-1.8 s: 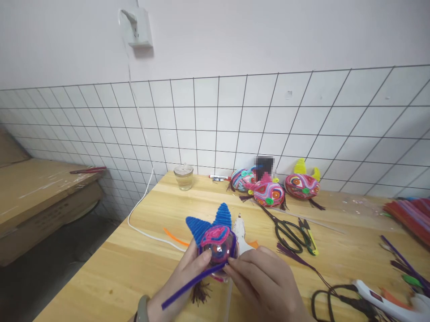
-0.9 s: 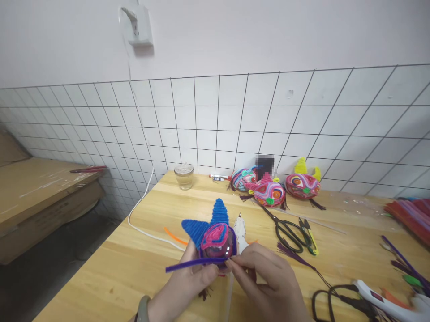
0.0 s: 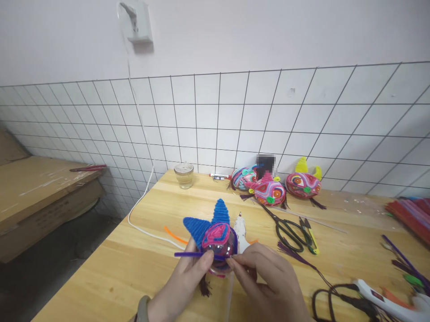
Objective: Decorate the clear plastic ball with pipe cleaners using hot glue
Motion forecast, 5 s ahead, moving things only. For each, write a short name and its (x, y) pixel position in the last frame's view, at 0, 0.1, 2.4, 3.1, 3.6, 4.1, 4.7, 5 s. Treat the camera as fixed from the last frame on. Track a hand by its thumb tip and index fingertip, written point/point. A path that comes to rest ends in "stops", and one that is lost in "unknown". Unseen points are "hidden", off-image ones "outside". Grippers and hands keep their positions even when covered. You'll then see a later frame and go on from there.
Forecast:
purple pipe cleaner: (215, 256) (215, 256) (209, 257) (209, 251) (207, 248) (208, 248) (208, 254) (209, 254)
left hand: (211, 247)/(219, 228) (211, 247)/(219, 228) (206, 250)/(210, 229) (208, 246)/(208, 225) (208, 242)/(209, 223) (208, 242)/(208, 223) (212, 248)/(216, 227) (212, 248)/(216, 228)
right hand: (235, 259)/(233, 268) (235, 259)/(233, 270) (241, 246)/(232, 227) (245, 229)/(251, 254) (237, 240)/(239, 248) (233, 245)/(235, 232) (223, 263)/(227, 225) (225, 259)/(226, 225)

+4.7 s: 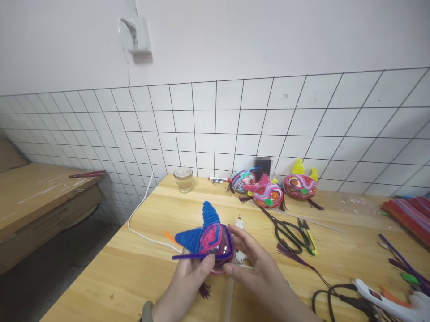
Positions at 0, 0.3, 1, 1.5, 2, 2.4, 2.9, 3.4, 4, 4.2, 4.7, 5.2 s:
clear plastic ball with blue fins and pink decoration: (215, 246) (215, 246) (216, 247) (216, 247) (220, 245) (219, 246) (225, 248) (225, 279) (226, 279) (227, 285) (221, 310) (222, 288)
purple pipe cleaner: (208, 257) (209, 257) (210, 258) (209, 259) (215, 257) (214, 255) (219, 270) (235, 269) (232, 275) (234, 282) (216, 315) (228, 285)
left hand: (212, 251)/(215, 230) (212, 251)/(215, 231) (209, 253)/(213, 232) (212, 255)/(212, 230) (207, 253)/(209, 227) (208, 248)/(208, 222) (222, 286)/(224, 237) (202, 238)/(221, 243) (186, 230)/(212, 228) (183, 223)/(215, 233) (212, 310)/(241, 267) (219, 280)/(231, 244)
right hand: (223, 265)/(226, 228) (224, 262)/(225, 227) (224, 260)/(231, 224) (227, 259)/(232, 223) (232, 252)/(233, 221) (231, 255)/(231, 224) (235, 262)/(235, 216) (239, 321)/(226, 233) (234, 315)/(223, 228) outside/(216, 237) outside/(205, 277) (239, 303)/(224, 242)

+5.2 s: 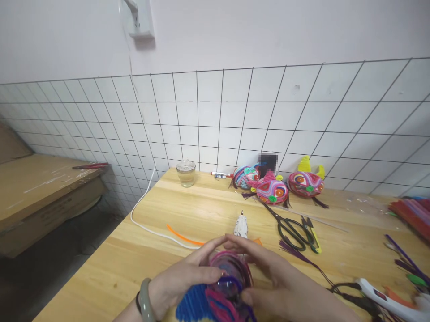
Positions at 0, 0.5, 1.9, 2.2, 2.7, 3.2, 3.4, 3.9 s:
clear plastic ball with blue fins and pink decoration: (225, 284) (222, 262) (214, 251) (212, 245) (208, 243) (203, 238) (194, 235) (192, 237)
purple pipe cleaner: (231, 281) (236, 263) (233, 254) (231, 249) (213, 261) (202, 253) (172, 239) (174, 251)
white hot glue gun with orange trigger: (241, 229) (241, 229) (241, 229) (241, 229) (241, 229) (241, 229) (241, 229) (247, 244)
left hand: (223, 276)/(234, 240) (217, 252)/(223, 228) (214, 245)/(208, 215) (211, 239)/(202, 211) (203, 242)/(201, 209) (189, 231)/(194, 206) (175, 222)/(188, 202) (174, 230)/(190, 204)
right hand: (242, 298)/(227, 238) (234, 263)/(221, 232) (235, 252)/(233, 231) (237, 256)/(230, 254) unknown

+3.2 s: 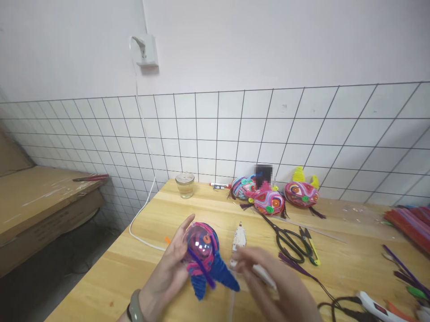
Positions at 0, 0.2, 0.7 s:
clear plastic ball with blue fins and pink decoration: (201, 250) (192, 247) (190, 249)
purple pipe cleaner: (200, 266) (171, 251) (172, 263)
left hand: (187, 243)/(193, 218) (174, 234)/(187, 214) (173, 241)/(188, 216)
right hand: (249, 255)/(237, 237) (263, 265)/(249, 238) (269, 264)/(253, 251)

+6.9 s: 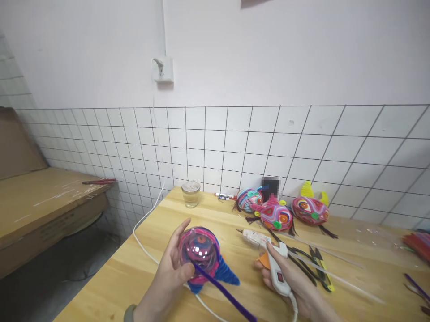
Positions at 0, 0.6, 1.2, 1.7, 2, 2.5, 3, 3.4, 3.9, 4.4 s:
clear plastic ball with blue fins and pink decoration: (200, 253) (215, 271) (218, 274) (218, 273) (219, 274) (222, 277) (225, 280) (225, 282) stops
purple pipe cleaner: (214, 282) (229, 302) (234, 299) (233, 296) (233, 294) (231, 283) (232, 274) stops
left hand: (191, 263)/(189, 221) (217, 293)/(204, 236) (221, 295)/(204, 239) (218, 294)/(204, 239) (217, 291)/(205, 237) (216, 272)/(210, 238) (205, 250)/(217, 243) (208, 250)/(220, 247) (210, 251)/(221, 248) (212, 254)/(222, 250)

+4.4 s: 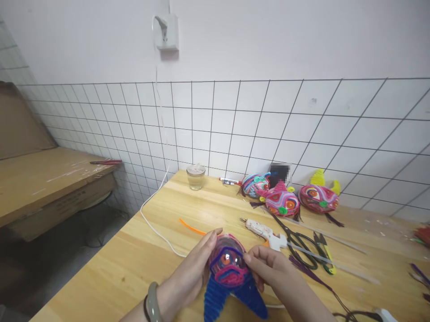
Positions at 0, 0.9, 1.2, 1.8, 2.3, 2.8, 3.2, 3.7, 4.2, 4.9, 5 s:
clear plastic ball with blue fins and pink decoration: (228, 261) (227, 263) (226, 263) (225, 263) (226, 268) (223, 268) (223, 269) (224, 269) (222, 269) stops
purple pipe cleaner: (234, 250) (232, 253) (233, 256) (230, 259) (232, 261) (230, 263) (231, 264) (231, 263) (234, 268) (232, 263) (232, 263)
left hand: (217, 233)/(226, 231) (223, 240)/(225, 232) (225, 245)/(218, 228) (223, 239)/(218, 228) (229, 249)/(218, 232) (233, 257)/(218, 232) (234, 259)/(219, 232) (229, 249)/(220, 232) (233, 258)/(219, 232) (229, 254)/(217, 232) (229, 253)/(217, 232)
right hand: (241, 252)/(251, 271) (238, 255)/(247, 272) (237, 255)/(245, 272) (233, 258)/(243, 273) (231, 259)/(244, 274) (230, 262)/(241, 275) (228, 262)/(240, 276) (229, 262)/(242, 277) (236, 254)/(243, 276) (235, 264)/(242, 272) (234, 266)/(240, 273)

